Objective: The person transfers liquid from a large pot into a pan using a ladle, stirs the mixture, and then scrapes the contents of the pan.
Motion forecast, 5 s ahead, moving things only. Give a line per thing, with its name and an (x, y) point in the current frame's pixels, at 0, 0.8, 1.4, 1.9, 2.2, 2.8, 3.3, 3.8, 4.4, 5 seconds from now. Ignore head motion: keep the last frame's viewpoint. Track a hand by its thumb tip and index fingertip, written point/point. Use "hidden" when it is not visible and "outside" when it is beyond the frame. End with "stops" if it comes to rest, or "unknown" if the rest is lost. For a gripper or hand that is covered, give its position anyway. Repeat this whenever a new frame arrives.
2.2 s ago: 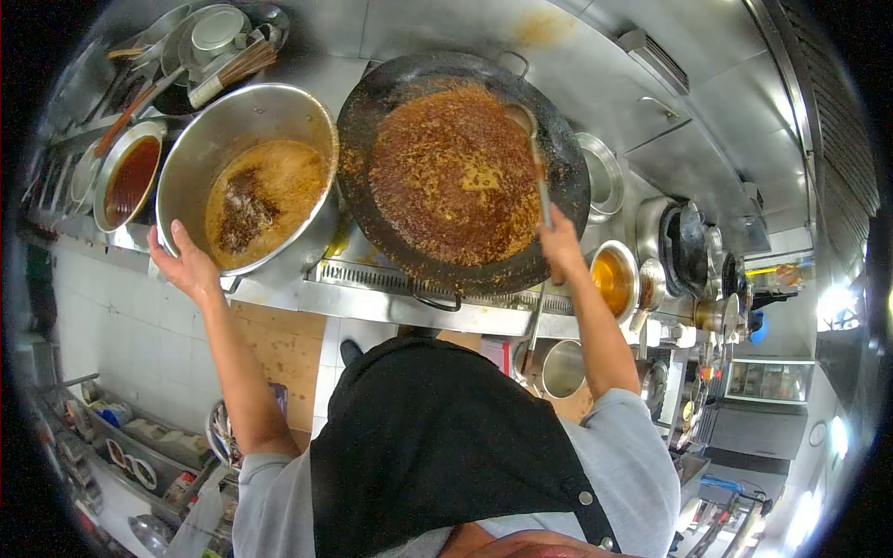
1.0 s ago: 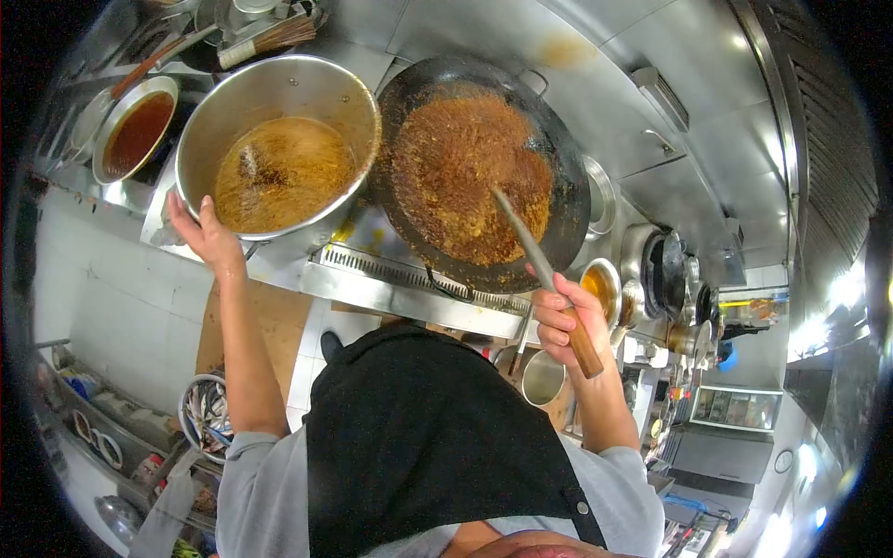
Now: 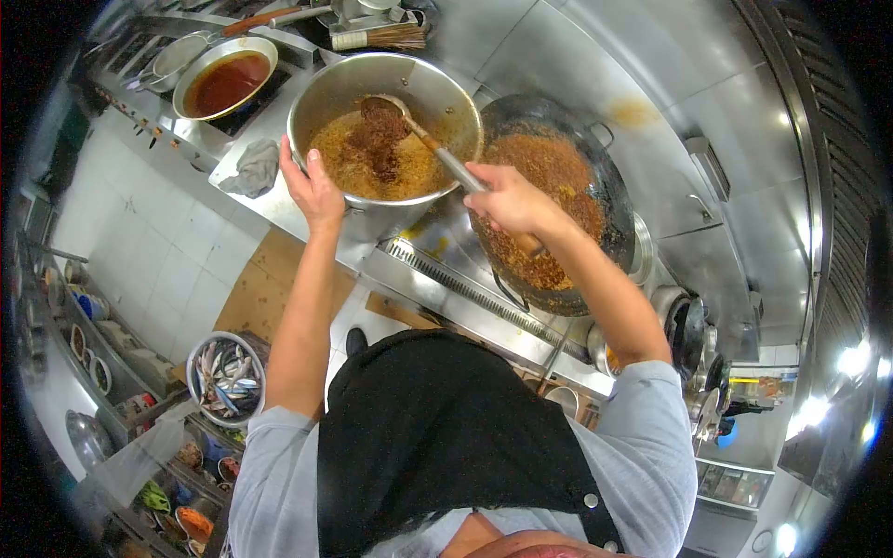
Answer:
long metal ladle with wooden handle: (446, 158) (603, 256) (559, 282) (593, 270) (581, 227) (452, 179) (479, 191) (619, 252) (619, 233) (612, 209)
right hand: (467, 200)/(461, 180) (596, 302)/(605, 282) (571, 313)/(565, 310) (616, 310)/(601, 302) (617, 293)/(587, 271) (470, 209)/(465, 205) (503, 268)/(508, 221) (601, 281)/(616, 267) (606, 264)/(620, 249) (597, 241)/(608, 227)

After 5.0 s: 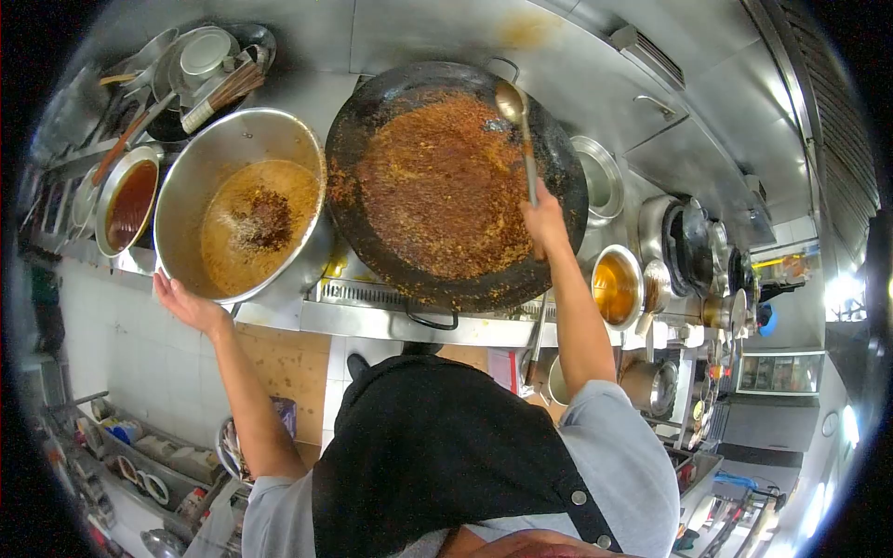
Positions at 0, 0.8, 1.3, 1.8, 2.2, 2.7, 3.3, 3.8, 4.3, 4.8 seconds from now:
long metal ladle with wooden handle: (529, 159) (590, 256) (539, 182) (559, 184) (590, 210) (592, 226) (578, 219) (561, 184) (487, 221) (563, 228)
left hand: (177, 281)/(157, 273) (187, 295)/(157, 289) (482, 332)/(480, 316) (480, 324)/(483, 317) (451, 322)/(455, 320) (449, 319)/(452, 317) (448, 315)/(449, 315) (455, 318)/(453, 318) (453, 321)/(448, 316) (387, 425)/(369, 419)
right hand: (522, 206)/(533, 181) (613, 310)/(614, 283) (562, 219)/(560, 197) (588, 222)/(579, 199) (620, 246)/(613, 223) (622, 268)/(615, 244) (608, 256)/(602, 233) (579, 217)/(572, 210) (504, 258)/(500, 230) (560, 266)/(563, 262)

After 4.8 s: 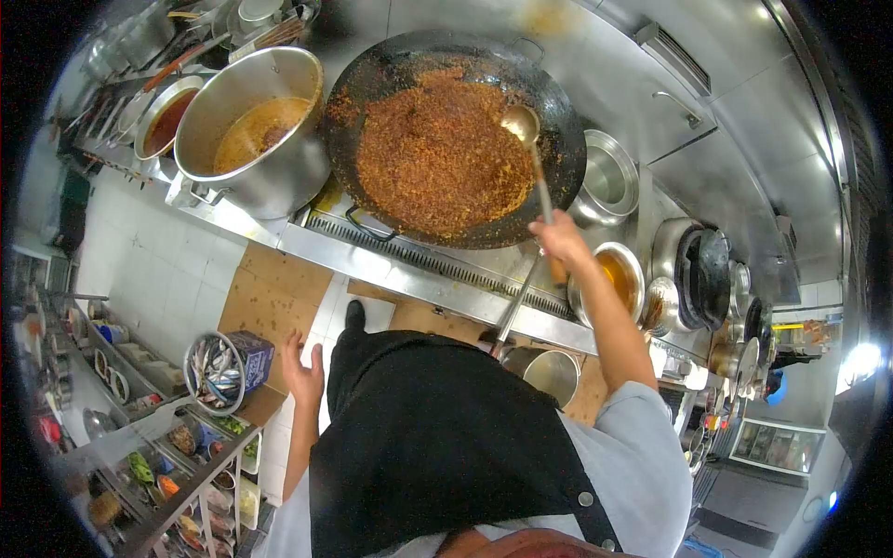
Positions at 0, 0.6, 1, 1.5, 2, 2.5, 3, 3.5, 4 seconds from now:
long metal ladle with wooden handle: (541, 186) (421, 230) (404, 185) (253, 126) (255, 112) (420, 145) (393, 225) (363, 190) (242, 136)
left hand: (316, 347)/(299, 334) (177, 202)/(164, 198) (189, 155)/(172, 154) stops
right hand: (532, 225)/(540, 225) (436, 263)/(426, 262) (417, 232)/(405, 223) (270, 151)/(261, 159) (263, 153)/(271, 135) (417, 230)/(441, 193) (399, 262)/(398, 257) (382, 228)/(371, 224) (260, 155)/(261, 159)

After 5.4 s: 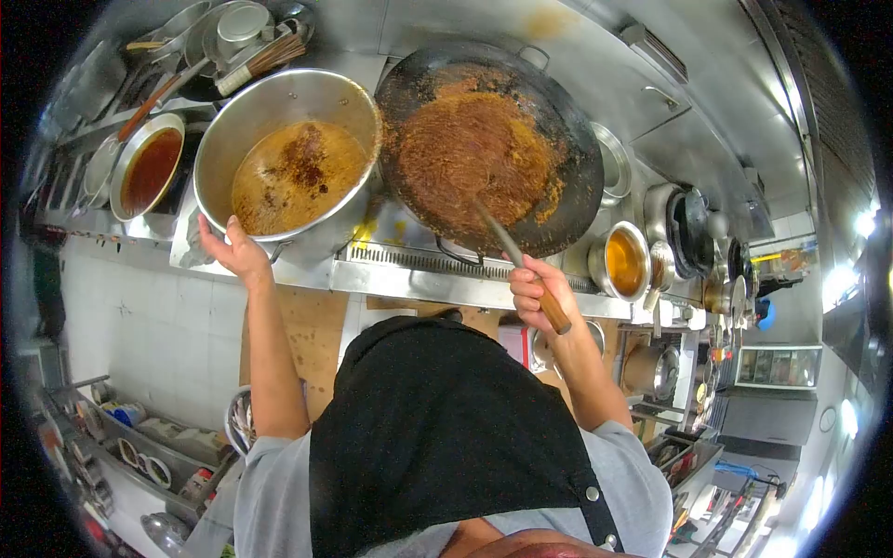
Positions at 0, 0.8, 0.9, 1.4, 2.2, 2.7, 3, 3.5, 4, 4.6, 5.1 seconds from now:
long metal ladle with wooden handle: (498, 232) (370, 196) (350, 193) (368, 196) (503, 217) (522, 223) (500, 190) (349, 183) (373, 187) (538, 159) (496, 226)
right hand: (527, 251)/(531, 273) (412, 217)/(400, 215) (376, 210)/(375, 207) (421, 265)/(411, 213) (508, 238)/(509, 243) (550, 250)/(549, 252) (555, 246)/(542, 232) (366, 206)/(372, 203) (421, 251)/(414, 202) (537, 194)/(545, 177) (524, 253)/(520, 253)

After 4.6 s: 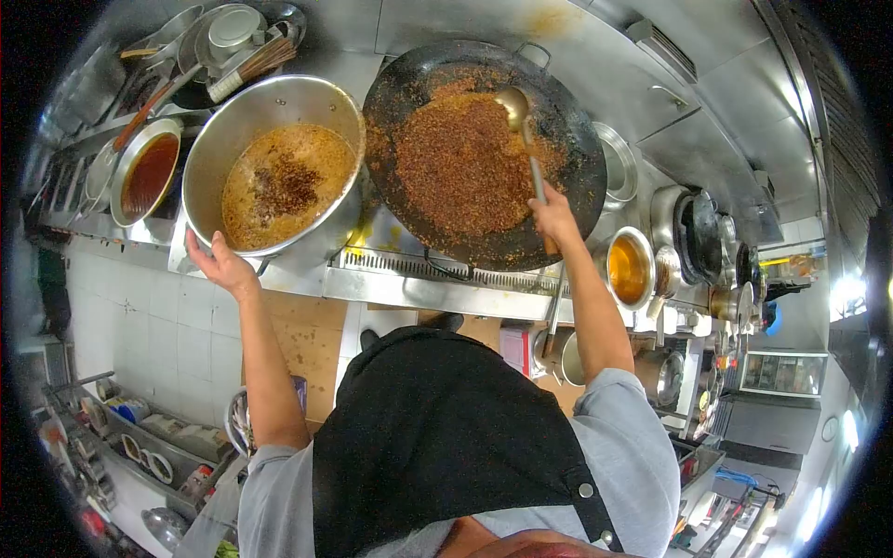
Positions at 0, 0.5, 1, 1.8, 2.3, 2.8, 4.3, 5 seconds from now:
long metal ladle with wooden handle: (534, 165) (484, 239) (503, 226) (328, 194) (542, 232) (470, 250) (349, 212) (519, 227)
large stainless steel stockpot: (275, 169) (275, 169) (267, 174) (259, 180) (269, 174) (270, 174) (265, 177) (273, 171)
right hand: (532, 202)/(543, 183) (514, 267)/(509, 267) (544, 283)/(535, 264) (378, 257)/(364, 206) (545, 296)/(556, 266) (490, 280)/(483, 289) (401, 279)/(394, 227) (519, 268)/(525, 250)

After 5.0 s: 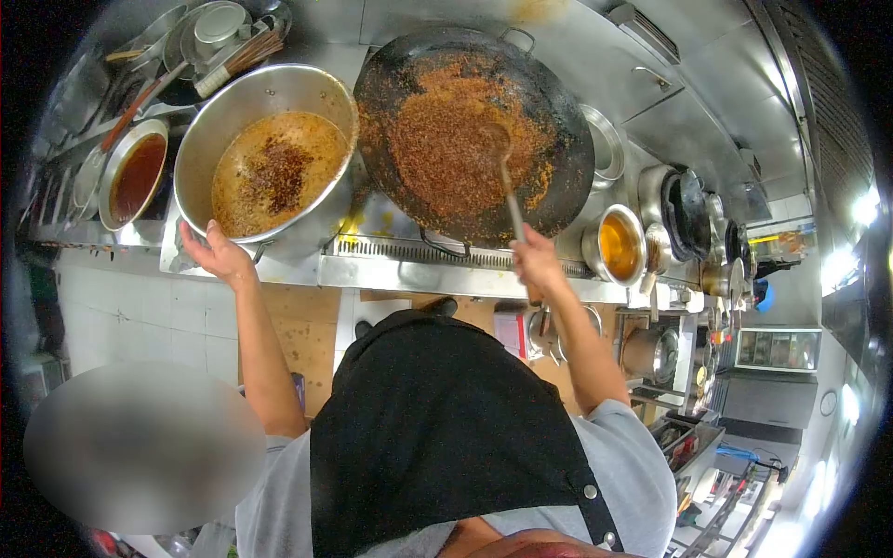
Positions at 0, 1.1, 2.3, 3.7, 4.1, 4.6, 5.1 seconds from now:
long metal ladle with wooden handle: (512, 204) (354, 182) (555, 179) (325, 189) (339, 184) (508, 103) (491, 205)
large stainless steel stockpot: (266, 158) (259, 161) (265, 158) (258, 161) (262, 159) (267, 157) (284, 154)
right hand: (514, 244)/(518, 227) (407, 217)/(388, 197) (553, 214)/(562, 192) (356, 225)/(343, 206) (398, 261)/(384, 208) (500, 142)/(505, 126) (546, 259)/(532, 224)

